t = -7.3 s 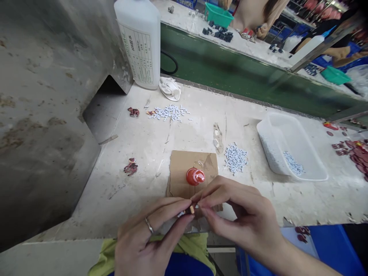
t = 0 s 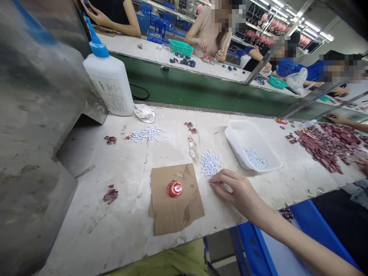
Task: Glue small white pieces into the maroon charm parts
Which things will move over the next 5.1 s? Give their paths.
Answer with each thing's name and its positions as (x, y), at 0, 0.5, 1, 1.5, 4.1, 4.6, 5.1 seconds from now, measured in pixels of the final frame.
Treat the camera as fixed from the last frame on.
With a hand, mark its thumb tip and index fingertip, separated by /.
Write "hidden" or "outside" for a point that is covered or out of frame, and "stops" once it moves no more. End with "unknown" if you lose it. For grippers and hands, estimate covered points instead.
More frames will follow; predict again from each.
maroon charm part: hidden hidden hidden (179, 234) (196, 127) stops
maroon charm part: hidden hidden hidden hidden hidden (130, 252) (159, 238)
small white piece: (210, 182) (182, 187) (181, 188) (173, 231) hidden hidden hidden
small white piece: hidden hidden hidden hidden (183, 187) (181, 189) (187, 198)
right hand: (216, 183)/(211, 186) (188, 188)/(185, 192) (189, 190)/(182, 192) (179, 229)/(175, 238) (190, 190)/(185, 189) (187, 190)/(180, 193) (186, 200)/(186, 199)

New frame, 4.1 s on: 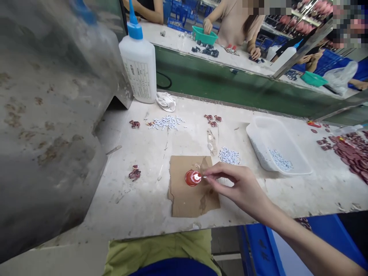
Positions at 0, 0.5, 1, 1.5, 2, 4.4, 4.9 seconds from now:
maroon charm part: hidden (151, 225) (175, 219) (181, 221) (183, 224) (220, 116) (220, 116)
small white piece: (203, 176) (201, 178) (209, 186) (197, 211) (192, 217) hidden hidden
right hand: (210, 179)/(204, 178) (206, 179)/(200, 181) (208, 187)/(208, 187) (202, 215)/(197, 217) (197, 217)/(190, 222) (234, 183)/(221, 181) (229, 178)/(224, 181)

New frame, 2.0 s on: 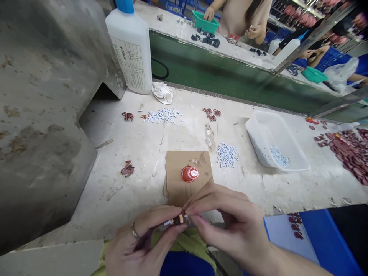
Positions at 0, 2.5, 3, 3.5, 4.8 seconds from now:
maroon charm part: (178, 220) (219, 109) stops
maroon charm part: hidden hidden hidden (147, 214) (182, 218)
small white piece: hidden hidden (220, 172) (197, 171) (196, 212)
right hand: (192, 216)/(184, 223) (231, 179)/(218, 177) (226, 174)/(222, 176) (205, 175)/(197, 177) (202, 213)/(198, 220)

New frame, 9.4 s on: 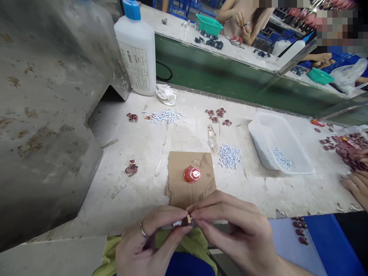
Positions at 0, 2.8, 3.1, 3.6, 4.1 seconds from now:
maroon charm part: (185, 221) (225, 129) stops
maroon charm part: hidden (133, 220) (148, 202) (152, 210) (185, 213)
small white piece: hidden (221, 169) (207, 173) (200, 173) (195, 209)
left hand: (189, 224)/(188, 221) (131, 227)/(132, 220) (148, 215)/(153, 194) (148, 215)/(159, 200) (187, 217)/(188, 212)
right hand: (199, 225)/(191, 225) (226, 170)/(222, 172) (214, 173)/(211, 175) (208, 175)/(200, 177) (199, 213)/(198, 218)

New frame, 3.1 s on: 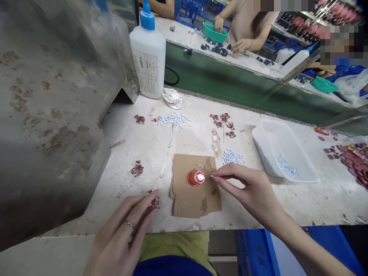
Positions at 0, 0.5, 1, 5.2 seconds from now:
maroon charm part: (154, 202) (158, 211) (191, 216) (208, 110)
small white piece: (212, 176) (205, 177) (202, 212) hidden
left hand: (153, 216)/(159, 195) (154, 215)/(166, 201) (193, 220)/(195, 214) (148, 231)/(152, 211)
right hand: (218, 177)/(215, 179) (213, 179)/(205, 181) (205, 216)/(204, 221) (215, 181)/(210, 182)

